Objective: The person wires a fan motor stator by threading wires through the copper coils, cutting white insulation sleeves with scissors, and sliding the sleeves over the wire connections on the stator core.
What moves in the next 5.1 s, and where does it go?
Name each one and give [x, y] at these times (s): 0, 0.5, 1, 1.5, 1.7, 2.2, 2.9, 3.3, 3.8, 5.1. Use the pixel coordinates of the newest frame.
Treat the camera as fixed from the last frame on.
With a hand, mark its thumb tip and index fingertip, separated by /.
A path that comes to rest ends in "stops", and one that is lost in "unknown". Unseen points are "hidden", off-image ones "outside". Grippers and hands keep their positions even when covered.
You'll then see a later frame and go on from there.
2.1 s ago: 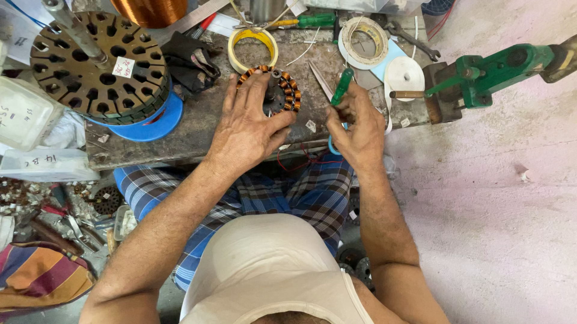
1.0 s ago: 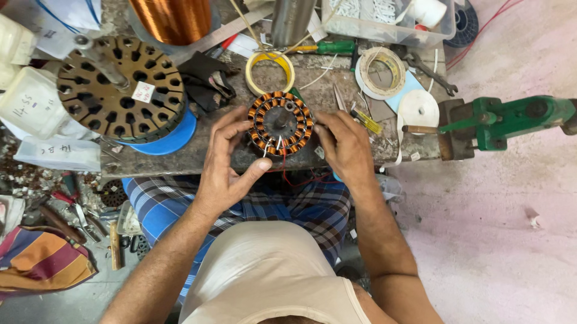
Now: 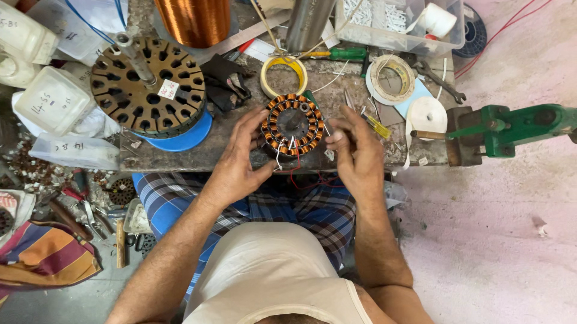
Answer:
left hand: [277, 165]/[266, 111] [289, 165]/[272, 108] [275, 162]/[279, 104] [252, 162]/[260, 115] [247, 162]/[244, 121] [245, 160]/[237, 121] [248, 162]/[237, 122] [248, 162]/[237, 121] [251, 164]/[240, 123] [248, 186]/[247, 172]
right hand: [337, 131]/[342, 103] [333, 140]/[348, 110] [321, 161]/[340, 129] [325, 84]/[321, 76] [311, 51]/[308, 35] [219, 2]/outside [230, 4]/outside [229, 9]/outside [225, 22]/outside [329, 93]/[336, 84]

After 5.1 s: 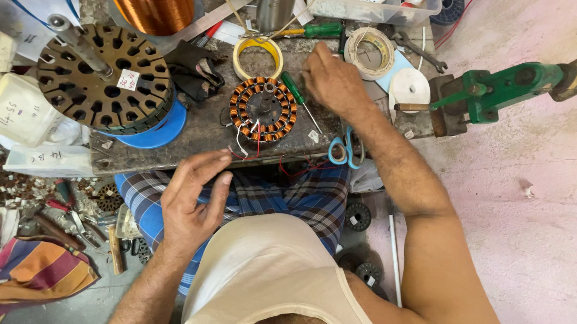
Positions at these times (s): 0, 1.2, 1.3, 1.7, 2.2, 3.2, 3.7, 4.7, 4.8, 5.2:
blue-handled scissors: [345, 142] [345, 142] [350, 123] [355, 142] [330, 160] [338, 152] [337, 151] [341, 125] [338, 118] [296, 93]
long white insulation sleeve: hidden [334, 141] [334, 133] [334, 115] [343, 124] [348, 115] [340, 116] [313, 67] stops
left hand: [231, 177]/[227, 162] [300, 156]/[300, 148] [302, 151]/[302, 143] [301, 135]/[301, 127] [312, 139]/[312, 131] [325, 132]/[324, 125] [323, 132]/[322, 125] [268, 153]/[269, 144] [260, 148]/[262, 143] [264, 155]/[274, 158]
right hand: [309, 75]/[315, 64] [334, 159]/[343, 146] [334, 158]/[345, 143] [346, 175]/[356, 141] [323, 209]/[322, 159] [322, 201]/[324, 154] [321, 199]/[322, 156] [327, 170]/[337, 128] [337, 163]/[338, 122] [291, 171]/[289, 149]

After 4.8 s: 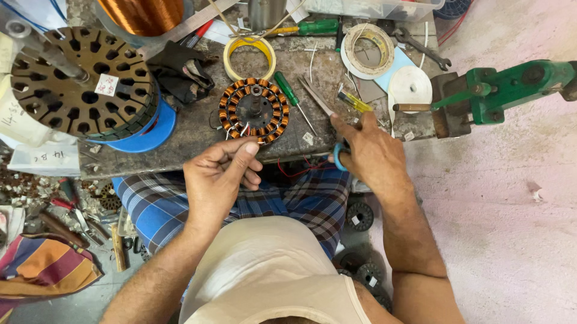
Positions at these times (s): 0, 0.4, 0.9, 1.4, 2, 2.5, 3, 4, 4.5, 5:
blue-handled scissors: [332, 117] [282, 92] stops
short white sleeve piece: [260, 143] [271, 155] [275, 124] [276, 121] [273, 124] [270, 125] [264, 127] [265, 127] [265, 127] hidden
left hand: [252, 148]/[255, 142] [257, 155]/[267, 157] [262, 142]/[252, 127] [267, 133]/[264, 126] [263, 132]/[260, 127] [262, 133]/[259, 127] [256, 135]/[255, 129] [260, 132]/[257, 128] [262, 133]/[258, 125] [262, 138]/[259, 127]
right hand: [335, 161]/[335, 120] [284, 172]/[281, 149] [283, 126]/[284, 121] [284, 122]/[285, 116] [279, 126]/[283, 121] [277, 128]/[280, 124] [271, 129]/[273, 123] [269, 138]/[268, 122] [268, 134]/[269, 123] [267, 130]/[273, 122]

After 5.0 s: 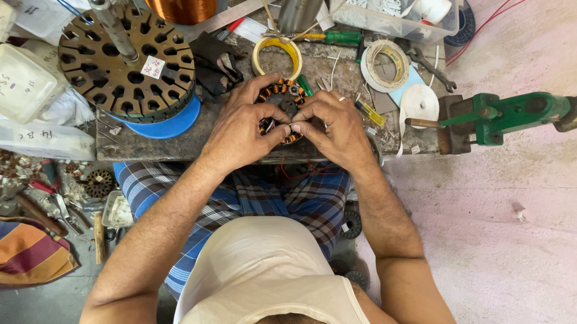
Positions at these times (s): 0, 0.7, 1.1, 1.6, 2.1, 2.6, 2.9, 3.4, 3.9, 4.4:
small green-handled screwdriver: [306, 86] [306, 86] [306, 86] [306, 86] [306, 86] [306, 86] [306, 86] [323, 103] [345, 127] [335, 125]
left hand: [285, 136]/[283, 125] [285, 133]/[282, 123] [287, 132]/[283, 123] [287, 134]/[284, 124] [288, 135]/[287, 126] [291, 139]/[289, 129] [287, 157]/[289, 127] [281, 154]/[287, 132] stops
right hand: [292, 129]/[299, 122] [296, 136]/[295, 127] [294, 137]/[296, 125] [292, 131]/[300, 125] [300, 144]/[293, 134] [315, 136]/[315, 129] [323, 133]/[328, 122] [329, 127]/[331, 109] [315, 133]/[337, 107] [310, 131]/[331, 109]

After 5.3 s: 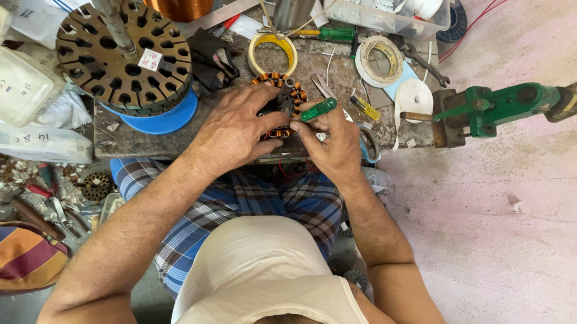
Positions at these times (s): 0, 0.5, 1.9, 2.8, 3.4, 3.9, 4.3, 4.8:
copper-wound stator: [277, 106] [276, 106] [279, 113] [277, 109] [291, 116] [294, 108] stops
small green-handled screwdriver: [312, 112] [325, 96] [325, 112] stops
blue-handled scissors: [343, 112] [343, 112] [343, 112] [343, 112] [343, 112] [343, 112] [343, 112] [370, 138]
long white insulation sleeve: [328, 66] [328, 66] [328, 66] [327, 48] [362, 98] [357, 150] [362, 144] [365, 110]
left hand: [276, 147]/[282, 122] [291, 139]/[286, 115] [278, 153]/[280, 82] [288, 95]/[281, 77] [302, 111]/[296, 88] [331, 174]/[332, 164] [332, 162]/[328, 158] [336, 128]/[337, 119]
right hand: [295, 124]/[308, 105] [328, 123]/[334, 103] [332, 112]/[332, 110] [332, 67]/[338, 67] [350, 121]/[371, 96] [342, 163]/[362, 141] [348, 149]/[357, 134] [360, 168]/[370, 136]

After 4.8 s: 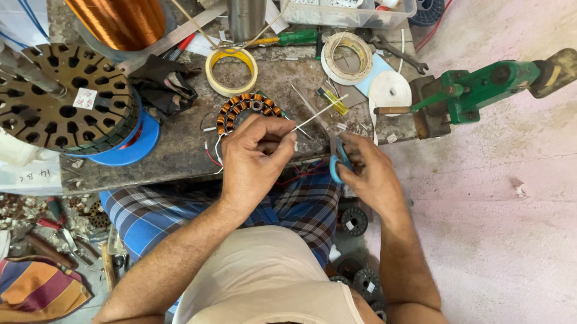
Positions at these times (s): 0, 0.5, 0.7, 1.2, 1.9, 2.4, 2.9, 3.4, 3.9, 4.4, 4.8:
blue-handled scissors: [332, 140] [322, 169] [315, 160] [315, 156] [331, 147] [325, 117] [329, 121] stops
long white insulation sleeve: [320, 112] [334, 122] [333, 118] [330, 114] [288, 72] stops
short white sleeve piece: hidden hidden hidden hidden [286, 134] [276, 150] [295, 142] [292, 136] [291, 133] stops
left hand: [292, 136]/[291, 127] [301, 140]/[305, 128] [302, 139]/[305, 126] [306, 133]/[306, 122] [280, 144]/[283, 131] [268, 155]/[269, 150] [283, 151]/[276, 140] [278, 151]/[278, 134] stops
right hand: [337, 169]/[344, 135] [314, 215]/[317, 168] [311, 205]/[311, 160] [315, 197]/[309, 157] [316, 181]/[333, 132] [328, 156]/[320, 120] [301, 151]/[304, 145] [295, 141]/[303, 124] [296, 138]/[305, 111] [299, 138]/[308, 105] [299, 138]/[308, 103]

